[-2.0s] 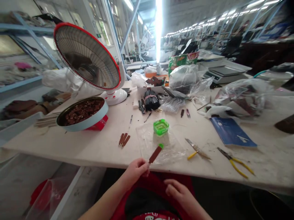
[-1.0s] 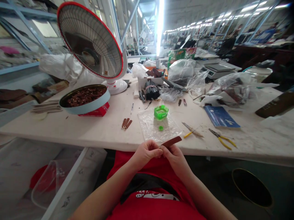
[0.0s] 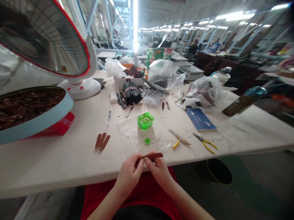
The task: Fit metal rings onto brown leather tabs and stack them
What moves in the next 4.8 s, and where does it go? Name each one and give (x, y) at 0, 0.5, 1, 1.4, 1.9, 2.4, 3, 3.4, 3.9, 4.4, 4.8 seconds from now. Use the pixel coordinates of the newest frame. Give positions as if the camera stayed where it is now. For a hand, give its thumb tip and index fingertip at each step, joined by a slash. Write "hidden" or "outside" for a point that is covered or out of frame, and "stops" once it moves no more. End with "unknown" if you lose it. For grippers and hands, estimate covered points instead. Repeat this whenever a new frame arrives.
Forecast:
yellow-handled awl: (176, 144) (177, 141) (171, 129) (166, 117) (162, 136) (158, 138) (165, 140) (160, 145) (163, 154) (153, 156) (150, 160)
brown leather tab with ring: (153, 156) (149, 146) (136, 147) (133, 140) (135, 145) (135, 146) (140, 144) (143, 145) (143, 149) (146, 152) (146, 155)
left hand: (144, 160)/(145, 162) (148, 152)/(145, 157) (134, 154)/(131, 161) (127, 148)/(126, 154) (126, 155)/(125, 161) (127, 159)/(125, 165) (132, 157)/(131, 161) (132, 160)/(132, 164) (128, 162)/(126, 166) (131, 169)/(130, 170) (126, 177)/(126, 177)
right hand: (145, 158)/(144, 161) (180, 148)/(176, 145) (184, 143)/(182, 141) (169, 112)/(169, 112) (162, 137)/(160, 136) (156, 139)/(155, 140) (167, 140)/(163, 142) (161, 147)/(156, 149) (156, 151)/(155, 157) (138, 161)/(141, 166) (126, 172)/(130, 170)

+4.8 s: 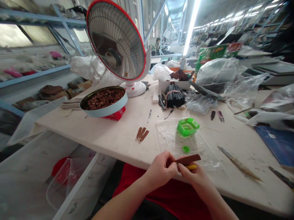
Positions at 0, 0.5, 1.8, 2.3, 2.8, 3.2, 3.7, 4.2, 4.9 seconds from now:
yellow-handled awl: (188, 167) (208, 156) hidden hidden (188, 141) (190, 152) (193, 165) (196, 178) (198, 179)
brown leather tab with ring: (187, 159) (139, 131) stops
brown leather tab with ring: hidden hidden hidden hidden (133, 112) (177, 143) (190, 141) (200, 154) (200, 149)
left hand: (175, 166)/(175, 167) (137, 134)/(135, 136) (133, 100)/(134, 99) unknown
right hand: (176, 163)/(176, 163) (219, 152)/(212, 152) unknown

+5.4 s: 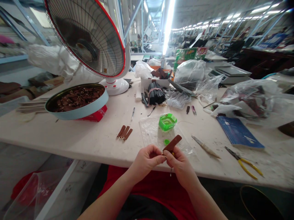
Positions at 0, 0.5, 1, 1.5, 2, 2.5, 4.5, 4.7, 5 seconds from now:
yellow-handled awl: (171, 169) (176, 160) (180, 153) (180, 137) (183, 139) (185, 147) hidden (151, 146) (153, 155)
brown leather tab with ring: (172, 144) (178, 149) (165, 142) (160, 138) (160, 140) (167, 142) (126, 132) stops
left hand: (166, 158)/(160, 157) (165, 153)/(163, 155) (158, 149)/(154, 151) (155, 141)/(152, 144) (157, 144)/(155, 147) (162, 149)/(160, 152) (65, 99)/(64, 101) (65, 95)/(67, 96) (126, 151)/(130, 150)
right hand: (164, 151)/(164, 152) (166, 152)/(166, 156) (186, 140)/(181, 138) (180, 135)/(179, 136) (186, 137)/(183, 138) (194, 143)/(188, 144) unknown

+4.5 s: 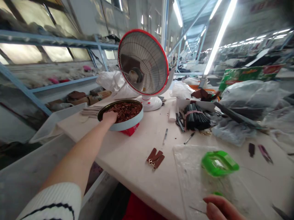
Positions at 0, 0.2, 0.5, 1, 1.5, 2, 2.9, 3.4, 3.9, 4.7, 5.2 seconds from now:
left hand: (118, 115)/(117, 116) (122, 114)/(123, 115) outside outside unknown

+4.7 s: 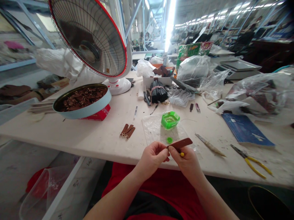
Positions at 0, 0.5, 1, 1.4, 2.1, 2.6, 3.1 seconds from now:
yellow-handled awl: (181, 155) (182, 155) (187, 152) (198, 147) (187, 137) (197, 147) (206, 157)
brown leather tab with ring: (180, 144) (178, 145) (172, 139) (167, 138) (163, 136) (171, 138) (168, 138)
left hand: (171, 150)/(167, 152) (169, 152)/(166, 153) (165, 148)/(162, 150) (163, 146)/(160, 146) (160, 140)/(158, 143) (169, 146)/(165, 150) (163, 148)/(160, 149)
right hand: (169, 147)/(170, 153) (169, 149)/(169, 154) (178, 143)/(173, 141) (207, 136)/(192, 136) (187, 130)/(182, 133) (210, 138)/(197, 139) (218, 147)/(202, 148)

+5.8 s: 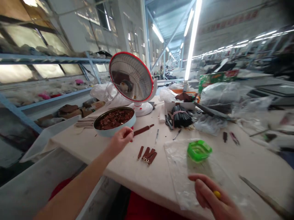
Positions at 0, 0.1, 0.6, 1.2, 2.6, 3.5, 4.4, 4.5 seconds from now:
yellow-handled awl: hidden (222, 200) outside (242, 205) (231, 198) (227, 175) (256, 201) (264, 206)
brown leather tab with ring: (142, 130) (168, 157) (244, 194) (234, 182) (222, 183) (200, 164) (213, 177) (212, 178)
left hand: (133, 133)/(132, 135) (153, 156)/(152, 156) (225, 201)/(214, 195) (223, 197)/(216, 199) (210, 188)/(207, 189) (195, 171)/(193, 174) (206, 187)/(202, 189) (204, 187)/(200, 189)

